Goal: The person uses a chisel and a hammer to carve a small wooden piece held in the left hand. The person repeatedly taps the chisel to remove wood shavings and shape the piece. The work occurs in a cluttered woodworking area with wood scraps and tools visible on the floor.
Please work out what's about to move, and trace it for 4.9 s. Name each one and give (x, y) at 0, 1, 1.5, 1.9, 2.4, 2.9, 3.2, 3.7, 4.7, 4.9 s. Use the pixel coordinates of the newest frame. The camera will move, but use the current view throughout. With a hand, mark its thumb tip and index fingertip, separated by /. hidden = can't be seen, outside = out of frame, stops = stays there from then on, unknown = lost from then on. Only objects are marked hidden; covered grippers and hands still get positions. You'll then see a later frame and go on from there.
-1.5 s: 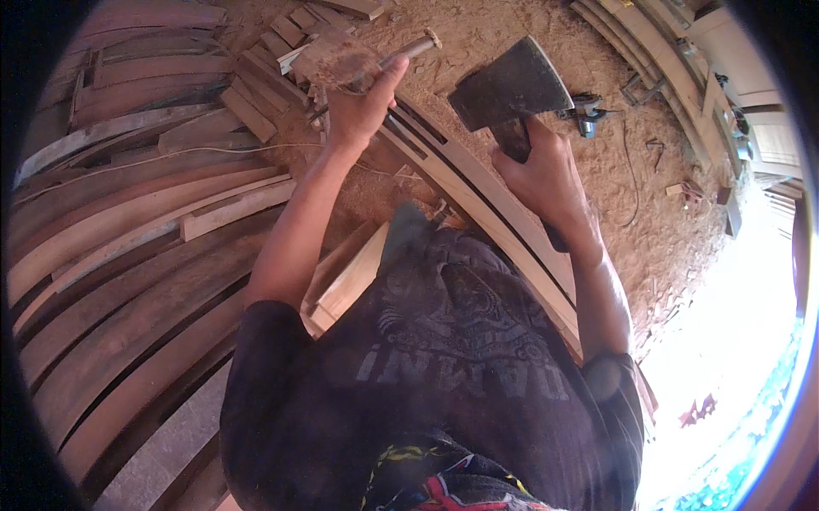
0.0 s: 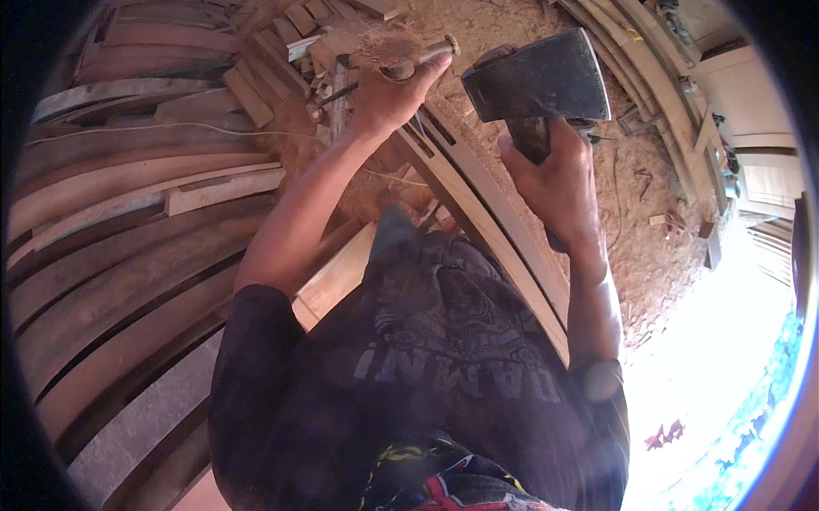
hatchet with dark steel head: (532, 96) (555, 53) (502, 44) (444, 88) (530, 87) (542, 84) (547, 64) (443, 91) (531, 119) (530, 118)
chisel with frayed wooden handle: (389, 55) (414, 69) (411, 75) (404, 121) (402, 69) (421, 74) (422, 80) (411, 130) (406, 78) (408, 78)
left hand: (443, 60)/(426, 70) (456, 73)/(444, 67) (452, 78)/(444, 69) (441, 114)/(442, 100) (450, 83)/(436, 75) (463, 85)/(449, 76) (465, 90)/(458, 74) (447, 123)/(449, 103) (456, 86)/(438, 80) (459, 91)/(441, 85)
right hand: (503, 138)/(524, 129) (510, 95)/(535, 73) (471, 104)/(491, 94) (463, 139)/(472, 123) (514, 136)/(527, 122) (513, 130)/(533, 118) (503, 117)/(516, 103) (463, 150)/(482, 144) (517, 168)/(530, 155) (516, 168)/(528, 151)

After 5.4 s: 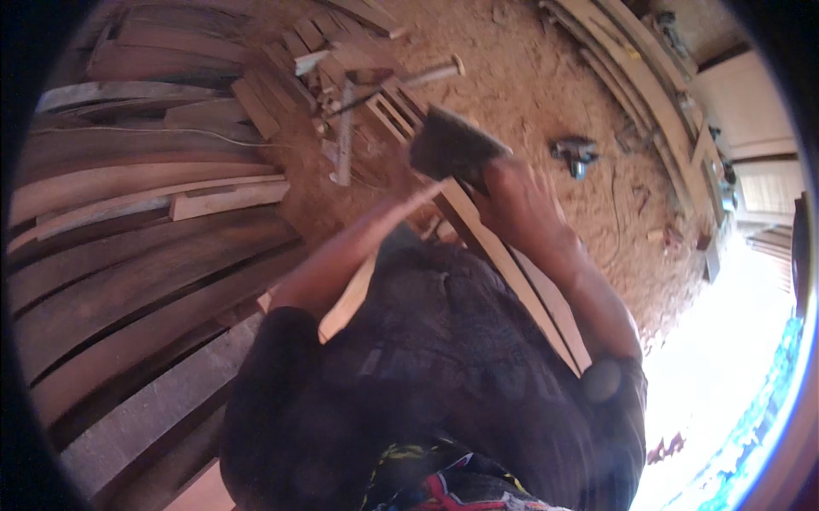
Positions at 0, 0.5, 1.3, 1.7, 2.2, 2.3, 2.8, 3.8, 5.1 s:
hatchet with dark steel head: (456, 149) (542, 179) (520, 135) (397, 46) (427, 45) (463, 51) (490, 38) (480, 68) (413, 98)
chisel with frayed wooden handle: (416, 176) (380, 88) (371, 56) (360, 85) (347, 62) (347, 55) (385, 65) (388, 70) (385, 128)
left hand: (457, 147)/(449, 126) (436, 92)/(424, 101) (414, 59)/(401, 74) (406, 84)/(404, 66) (395, 66)/(390, 70) (396, 57)/(393, 65) (423, 74)/(416, 67) (411, 83)/(406, 75) (424, 118)/(424, 105)
right hand: (480, 188)/(491, 177) (517, 206)/(530, 200) (493, 161)/(514, 156) (424, 88)/(433, 74) (440, 91)/(452, 75) (459, 98)/(473, 86) (465, 84)/(481, 75) (468, 116)/(484, 110) (439, 126)/(446, 115)

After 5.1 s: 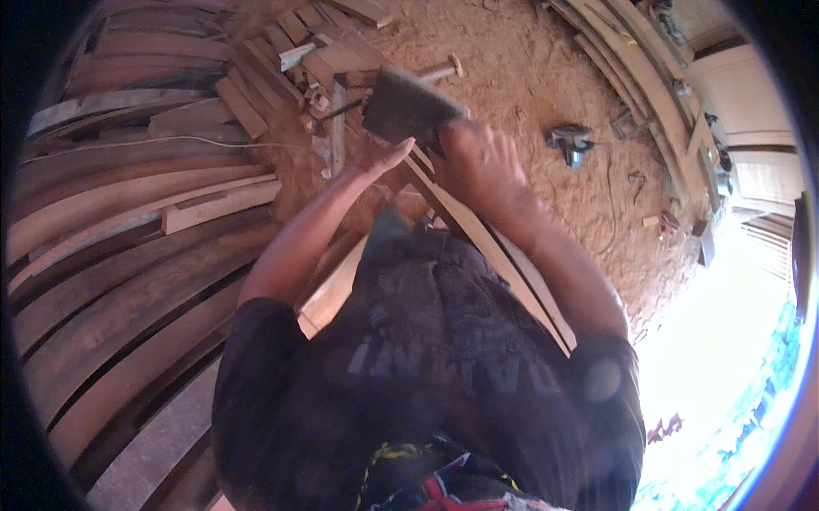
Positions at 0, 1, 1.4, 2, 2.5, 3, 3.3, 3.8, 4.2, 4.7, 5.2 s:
hatchet with dark steel head: (412, 112) (439, 69) (429, 74) (491, 70) (521, 153) (525, 142) (570, 79) (472, 94) (513, 79) (537, 116) (546, 149)
chisel with frayed wooden handle: (380, 138) (380, 113) (387, 126) (401, 120) (347, 101) (388, 105) (401, 115) (398, 136) (404, 130) (427, 171) (381, 126)
left hand: (421, 125)/(420, 111) (425, 106)/(416, 95) (423, 118)/(422, 107) (434, 131)/(429, 116) (396, 96)/(391, 109) (444, 107)/(426, 121) (445, 120)/(429, 119) (436, 130)/(428, 117) (436, 137)/(430, 123) (467, 169)/(437, 174) (443, 133)/(421, 149)
right hand: (441, 143)/(447, 129) (456, 120)/(475, 108) (447, 130)/(465, 117) (448, 147)/(461, 127) (505, 195)/(517, 178) (509, 185)/(521, 172) (496, 138)/(518, 127) (465, 158)/(472, 149) (447, 160)/(462, 147) (498, 164)/(518, 140) (517, 188)/(531, 171)

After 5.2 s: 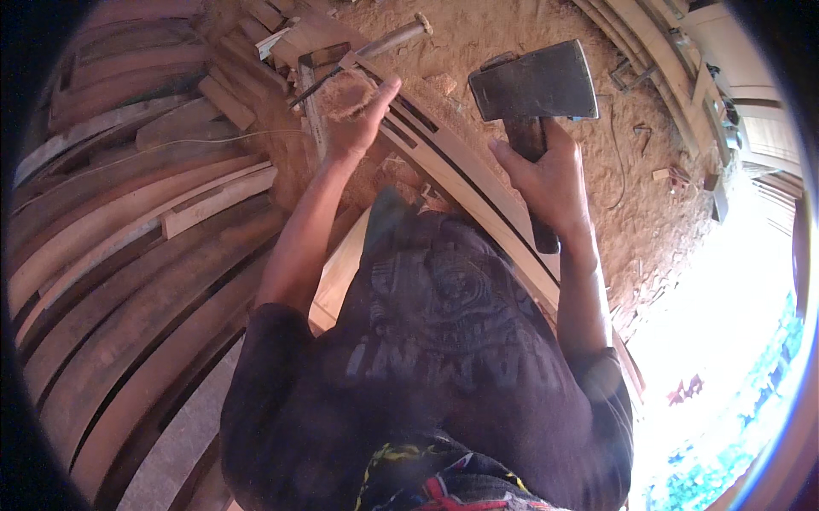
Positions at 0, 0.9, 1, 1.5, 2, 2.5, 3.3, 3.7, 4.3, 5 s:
hatchet with dark steel head: (530, 100) (397, 85) (400, 83) (420, 61) (498, 120) (514, 179) (528, 158) (414, 71) (478, 47) (436, 79)
chisel with frayed wooden handle: (348, 97) (372, 126) (377, 126) (389, 107) (377, 102) (325, 78) (392, 84) (390, 122) (399, 119) (402, 121)
left hand: (415, 94)/(395, 115) (410, 102)/(411, 79) (415, 106)/(415, 89) (419, 99)/(414, 95) (415, 102)/(410, 99) (395, 70)/(376, 88) (442, 84)/(416, 100) (433, 102)/(430, 85) (431, 125)/(426, 115) (434, 120)/(431, 108)
right hand: (500, 144)/(516, 126) (438, 137)/(448, 116) (444, 136)/(452, 115) (448, 105)/(465, 88) (482, 167)/(495, 141) (495, 209)/(506, 200) (505, 185)/(521, 177) (455, 131)/(465, 111) (442, 151)/(463, 130) (468, 145)/(475, 117)

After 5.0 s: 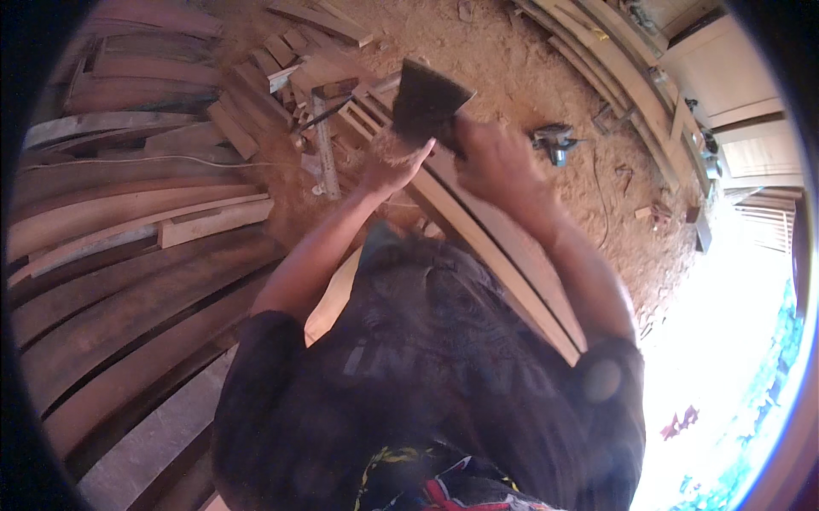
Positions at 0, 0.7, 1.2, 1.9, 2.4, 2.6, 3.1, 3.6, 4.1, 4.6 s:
hatchet with dark steel head: (430, 107) (500, 110) (438, 73) (462, 105) (470, 109) (488, 30) (415, 68) (444, 86) (354, 70) (363, 71)
chisel with frayed wooden handle: (398, 149) (369, 119) (345, 99) (310, 91) (344, 84) (352, 90) (323, 86) (339, 83) (341, 110) (350, 110)
left hand: (427, 149)/(424, 138) (406, 120)/(392, 120) (386, 112)/(379, 105) (364, 79)/(359, 100) (387, 81)/(373, 93) (389, 89)/(378, 94) (367, 81)/(361, 84) (378, 80)/(370, 87) (378, 90)/(371, 76) (388, 93)/(383, 86)
right hand: (456, 164)/(462, 141) (477, 158)/(493, 146) (444, 131)/(454, 115) (468, 153)/(478, 138) (462, 150)/(478, 139) (437, 88)/(457, 80) (423, 124)/(431, 108) (438, 130)/(454, 117) (389, 103)/(397, 88) (396, 106)/(398, 91)

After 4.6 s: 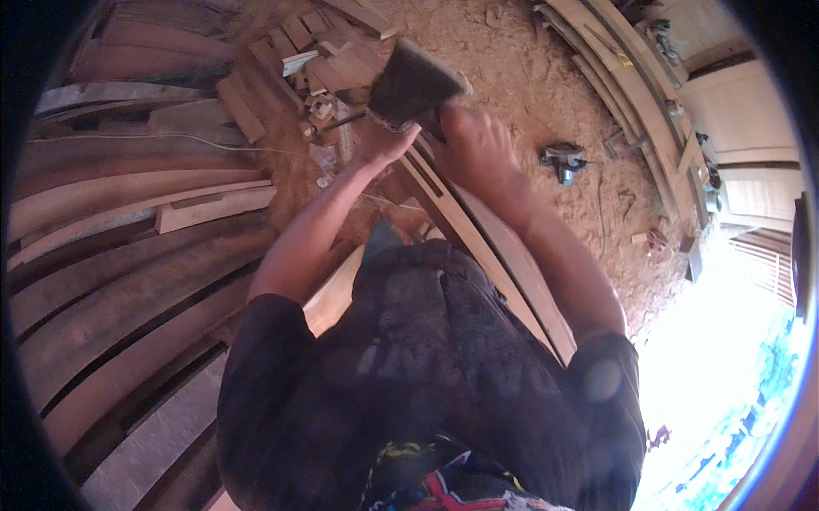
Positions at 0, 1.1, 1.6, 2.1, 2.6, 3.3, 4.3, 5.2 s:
hatchet with dark steel head: (416, 92) (506, 217) (505, 218) (504, 62) (498, 99) (504, 47) (410, 66) (500, 84)
chisel with frayed wooden handle: (388, 124) (389, 87) (385, 75) (383, 99) (369, 59) (373, 77) (365, 117) (379, 102)
left hand: (431, 114)/(426, 104) (436, 100)/(424, 106) (427, 83)/(412, 90) (420, 100)/(412, 96) (415, 67)/(400, 79) (409, 88)/(401, 81) (408, 111)/(395, 85) (418, 114)/(410, 113)
right hand: (445, 137)/(449, 120) (487, 244)/(496, 238) (486, 244)/(495, 235) (465, 114)/(483, 104) (480, 146)/(494, 135) (450, 100)/(468, 87) (442, 122)/(450, 104) (480, 140)/(493, 128)

